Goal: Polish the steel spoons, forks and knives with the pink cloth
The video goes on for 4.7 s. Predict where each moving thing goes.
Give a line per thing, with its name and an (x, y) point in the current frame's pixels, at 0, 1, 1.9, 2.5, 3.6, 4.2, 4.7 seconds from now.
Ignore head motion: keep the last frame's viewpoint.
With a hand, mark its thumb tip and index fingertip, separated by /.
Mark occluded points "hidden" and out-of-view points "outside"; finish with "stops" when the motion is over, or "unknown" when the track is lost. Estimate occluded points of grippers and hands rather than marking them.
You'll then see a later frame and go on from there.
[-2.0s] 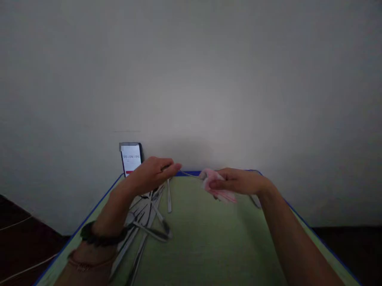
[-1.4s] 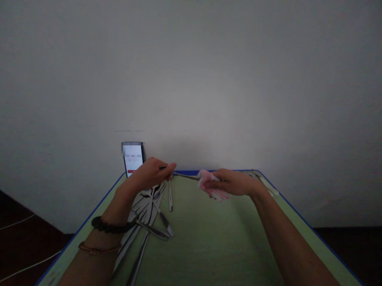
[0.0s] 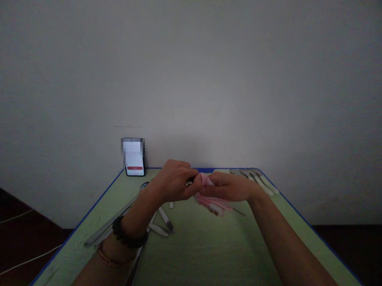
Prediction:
pink and white cloth: (210, 197) (197, 184) (201, 187) (213, 201) stops
long steel spoon: (210, 195) (198, 180) (178, 165) (241, 180) (248, 187) (247, 187) (244, 185)
left hand: (197, 175)/(186, 186) (191, 166)/(180, 183) (161, 153)/(154, 169) (212, 189)/(206, 178) (211, 203)/(208, 190) stops
right hand: (197, 190)/(211, 198) (191, 182)/(194, 187) (201, 185)/(203, 182) (244, 185)/(236, 178) (253, 189)/(247, 182) (246, 188)/(246, 190) (248, 188)/(247, 190)

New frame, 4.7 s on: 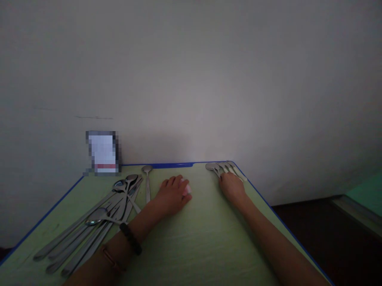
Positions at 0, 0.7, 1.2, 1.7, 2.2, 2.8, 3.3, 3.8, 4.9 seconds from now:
long steel spoon: (220, 176) (221, 176) (219, 173) (217, 174) (218, 172) (209, 176) (202, 181) (203, 183) (222, 180)
left hand: (189, 194)/(187, 182) (189, 194)/(187, 182) (189, 194)/(188, 182) (189, 194)/(188, 181) (189, 194)/(188, 182) (189, 186)/(185, 168) (189, 169)/(190, 163) (188, 165)/(189, 162) (188, 178)/(190, 171)
right hand: (223, 178)/(222, 180) (225, 178)/(221, 180) (223, 176)/(222, 177) (214, 178)/(218, 181) (220, 174)/(221, 177) (212, 179)/(210, 183) (205, 186)/(200, 187) (204, 187)/(201, 190) (225, 179)/(224, 185)

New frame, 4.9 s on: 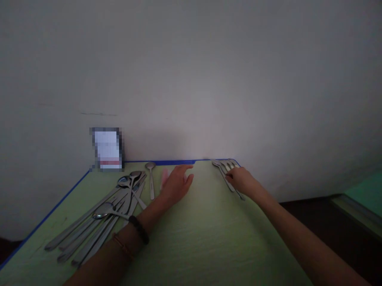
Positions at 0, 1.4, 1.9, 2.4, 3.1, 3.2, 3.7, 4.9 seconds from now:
long steel spoon with round bowl: (122, 199) (122, 199) (122, 199) (122, 199) (122, 199) (123, 202) (126, 202) (133, 202)
left hand: (192, 175)/(194, 167) (188, 183)/(187, 175) (188, 183)/(188, 176) (188, 183)/(186, 171) (134, 189)/(132, 190) (133, 190)/(128, 195) (134, 197)/(128, 199) (150, 187)/(147, 189)

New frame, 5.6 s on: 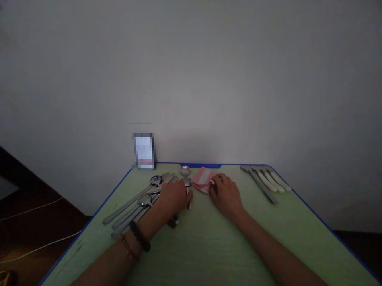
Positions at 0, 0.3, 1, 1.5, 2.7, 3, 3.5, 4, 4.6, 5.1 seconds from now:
pink and white cloth: (204, 180) (202, 179) (206, 176) (210, 175) (213, 164) (213, 165) (218, 165) (214, 163) (213, 170) (216, 167)
long steel spoon with round bowl: (169, 203) (169, 199) (170, 188) (178, 184) (194, 194) (196, 197) (197, 192) (195, 193) (195, 196) (195, 192)
right hand: (213, 185)/(211, 181) (214, 184)/(212, 180) (216, 181)/(215, 181) (218, 178)/(216, 177) (220, 172)/(216, 177) (212, 179)/(212, 176) (223, 172)/(217, 170) (219, 173)/(214, 171) (212, 175)/(212, 183) (229, 166)/(219, 173)

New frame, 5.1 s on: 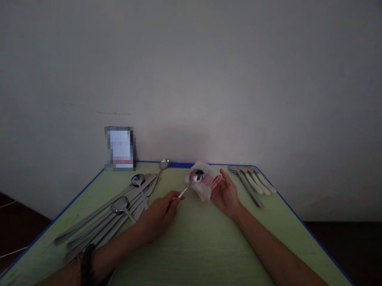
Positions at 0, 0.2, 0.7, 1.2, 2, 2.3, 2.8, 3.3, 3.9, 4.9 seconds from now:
pink and white cloth: (204, 180) (200, 184) (203, 194) (194, 193) (203, 186) (192, 194) (198, 187) (199, 184) (208, 179) (196, 145)
long steel spoon with round bowl: (179, 197) (180, 200) (181, 208) (180, 205) (181, 205) (177, 202) (180, 207) (179, 206) (184, 199) (184, 152)
left hand: (179, 198)/(183, 200) (180, 202)/(185, 203) (182, 209)/(185, 209) (182, 208)/(184, 213) (182, 207)/(181, 216) (182, 204)/(181, 213) (183, 209)/(186, 215) (184, 209)/(188, 210) (181, 203)/(184, 211) (185, 153)/(180, 170)
right hand: (218, 168)/(207, 176) (204, 176)/(201, 179) (199, 193)/(198, 188) (200, 179)/(195, 190) (200, 179)/(196, 176) (194, 182)/(188, 192) (200, 184)/(196, 177) (199, 174)/(194, 175) (203, 174)/(200, 174) (206, 128)/(192, 134)

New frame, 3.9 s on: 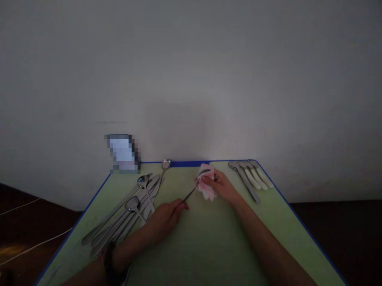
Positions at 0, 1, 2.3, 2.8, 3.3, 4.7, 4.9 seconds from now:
pink and white cloth: (207, 182) (192, 156) (211, 156) (209, 151) (207, 152) (210, 148) (195, 153)
long steel spoon with round bowl: (185, 199) (181, 162) (179, 175) (179, 168) (180, 165) (188, 169) (187, 166)
left hand: (182, 204)/(186, 210) (181, 164)/(178, 179) (181, 179)/(167, 194) (178, 170)/(167, 188) (181, 166)/(172, 183) (187, 178)/(192, 186) (187, 172)/(189, 183)
right hand: (201, 178)/(199, 177) (200, 140)/(188, 144) (206, 146)/(200, 151) (209, 141)/(203, 147) (207, 140)/(195, 146) (216, 137)/(203, 142) (204, 138)/(194, 147)

